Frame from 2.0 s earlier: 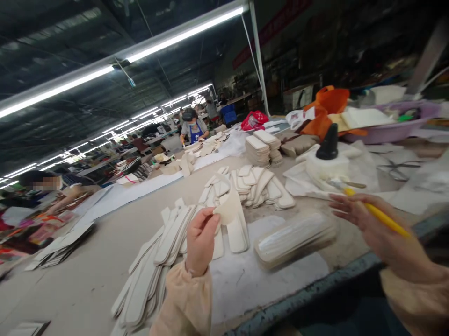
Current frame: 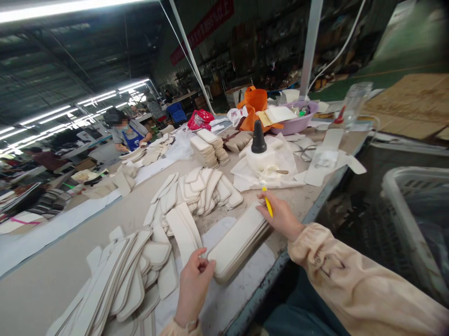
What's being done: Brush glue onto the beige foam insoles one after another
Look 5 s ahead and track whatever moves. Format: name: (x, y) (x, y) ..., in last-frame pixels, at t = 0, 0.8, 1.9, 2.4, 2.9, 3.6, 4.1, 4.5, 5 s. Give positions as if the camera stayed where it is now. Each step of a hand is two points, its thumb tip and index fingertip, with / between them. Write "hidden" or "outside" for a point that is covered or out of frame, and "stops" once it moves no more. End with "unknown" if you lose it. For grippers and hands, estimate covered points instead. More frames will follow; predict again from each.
yellow-handled glue brush: (267, 203) (241, 242) (279, 201) (259, 207) (241, 217) (235, 216) (233, 217) (227, 214) (216, 220)
thin white foam strip: (237, 239) (238, 238) (235, 233) (251, 296) (241, 309) (238, 304) (236, 312) (229, 312) (218, 308)
beige foam insole: (240, 243) (240, 243) (237, 236) (253, 300) (243, 311) (239, 307) (237, 315) (229, 315) (218, 312)
right hand: (260, 206)/(259, 199) (238, 262)/(236, 248) (264, 206)/(269, 198) (241, 220)/(249, 211) (225, 233)/(232, 222) (217, 236)/(228, 218) (215, 236)/(224, 219) (210, 231)/(220, 218) (198, 237)/(209, 225)

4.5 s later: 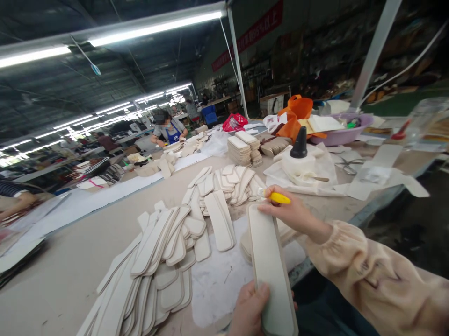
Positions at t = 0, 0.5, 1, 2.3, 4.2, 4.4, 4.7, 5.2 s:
yellow-handled glue brush: (275, 196) (267, 198) (267, 199) (272, 241) hidden (322, 222) (317, 225) (269, 226)
thin white foam strip: (270, 269) (260, 264) (263, 271) (267, 253) hidden hidden hidden hidden
beige foam insole: (272, 270) (261, 265) (264, 272) (269, 254) hidden hidden hidden hidden
left hand: (267, 281)/(284, 287) (261, 291)/(269, 286) (271, 295)/(270, 283) (262, 270)/(260, 271) (217, 259)/(210, 245) (255, 266)/(234, 234) (258, 256)/(238, 227) (256, 254)/(238, 228)
right hand: (259, 206)/(267, 199) (250, 208)/(259, 201) (250, 210)/(259, 203) (269, 261)/(267, 248) unknown

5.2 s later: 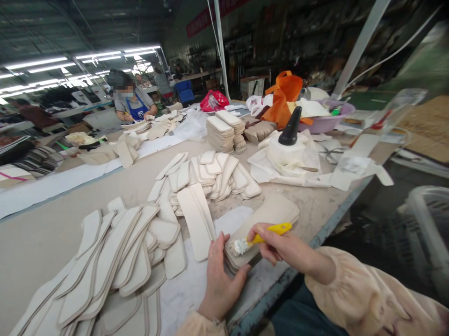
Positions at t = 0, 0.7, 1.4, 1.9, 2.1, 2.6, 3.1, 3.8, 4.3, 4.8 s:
yellow-handled glue brush: (263, 235) (307, 190) (264, 274) (290, 219) (271, 233) (312, 191) (275, 266) (294, 226) (272, 249) (272, 246)
right hand: (257, 228)/(250, 242) (294, 188)/(292, 196) (250, 270)/(252, 277) (276, 213)/(272, 224) (264, 221)/(259, 233) (298, 186)/(293, 195) (262, 256)/(266, 256) (279, 225)/(282, 225) (262, 240)/(257, 253) (264, 235)/(260, 248)

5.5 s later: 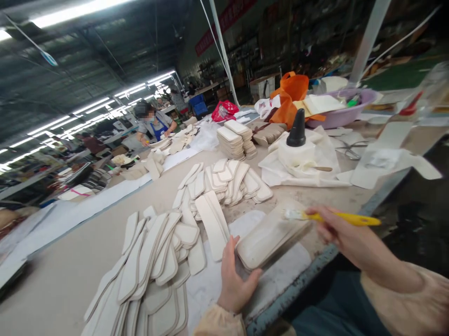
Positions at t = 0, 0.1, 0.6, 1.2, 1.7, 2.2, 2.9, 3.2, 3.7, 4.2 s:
yellow-handled glue brush: (333, 217) (358, 215) (367, 221) (336, 207) (323, 192) (313, 201) (308, 201) (308, 205) (271, 244) (308, 204)
thin white foam strip: (212, 225) (212, 225) (212, 223) (234, 229) (272, 224) (273, 226) (271, 229) (272, 230) (272, 232) (269, 232)
left hand: (255, 269)/(232, 239) (244, 266)/(226, 240) (222, 254)/(223, 250) (204, 252)/(203, 244) (239, 245)/(238, 255) (244, 248)/(243, 259) (244, 249)/(241, 257) (244, 248)/(238, 245) (248, 247)/(238, 243) (247, 246)/(237, 242)
right hand: (319, 206)/(308, 213) (342, 204)/(329, 209) (351, 210)/(340, 211) (322, 202)/(316, 199) (301, 197)/(311, 186) (298, 202)/(301, 195) (295, 205)/(296, 195) (296, 206)/(296, 195) (268, 266)/(266, 248) (297, 207)/(298, 201)

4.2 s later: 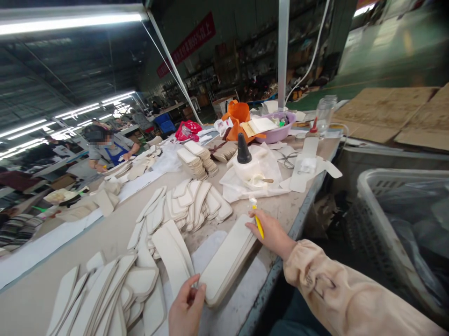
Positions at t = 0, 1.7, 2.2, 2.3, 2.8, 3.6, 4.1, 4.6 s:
yellow-handled glue brush: (257, 219) (231, 212) (237, 207) (240, 207) (246, 212) (246, 213) (246, 212) (242, 213)
thin white foam strip: (227, 257) (234, 278) (242, 271) (243, 277) (248, 283) stops
beige foam insole: (229, 259) (236, 283) (246, 272) (248, 279) (252, 287) (252, 288) (253, 284) (252, 283)
left hand: (205, 282)/(199, 277) (242, 296)/(245, 299) (249, 285)/(249, 285) (246, 282)/(246, 282) (276, 326)/(279, 308) (273, 320)/(283, 313) (273, 330)/(280, 312) (269, 324)/(277, 313)
right hand: (249, 224)/(250, 217) (211, 225)/(221, 216) (222, 217)/(229, 209) (225, 221)/(232, 210) (228, 227)/(236, 212) (232, 224)/(239, 213) (232, 223)/(238, 212) (230, 228)/(237, 217)

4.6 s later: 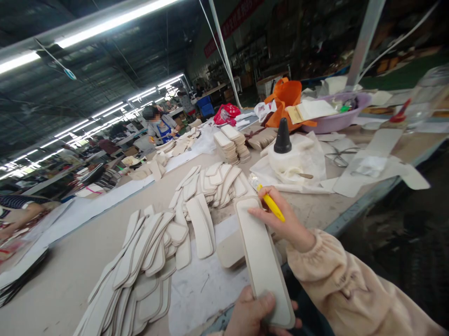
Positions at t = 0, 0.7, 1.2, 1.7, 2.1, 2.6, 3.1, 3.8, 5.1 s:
yellow-handled glue brush: (268, 199) (274, 198) (274, 202) (275, 206) (276, 209) (283, 219) (342, 191) (325, 213) (301, 162)
thin white foam strip: (263, 260) (262, 264) (251, 261) (115, 256) (133, 249) (136, 246) stops
beige foam insole: (265, 261) (263, 265) (251, 261) (119, 257) (136, 251) (137, 247) stops
left hand: (274, 298)/(284, 296) (271, 301)/(283, 301) (244, 314)/(261, 301) (118, 251)/(128, 244) (121, 262)/(113, 265) (234, 271)/(215, 239) (231, 263)/(228, 247) (227, 264)/(223, 256) (231, 260)/(221, 239)

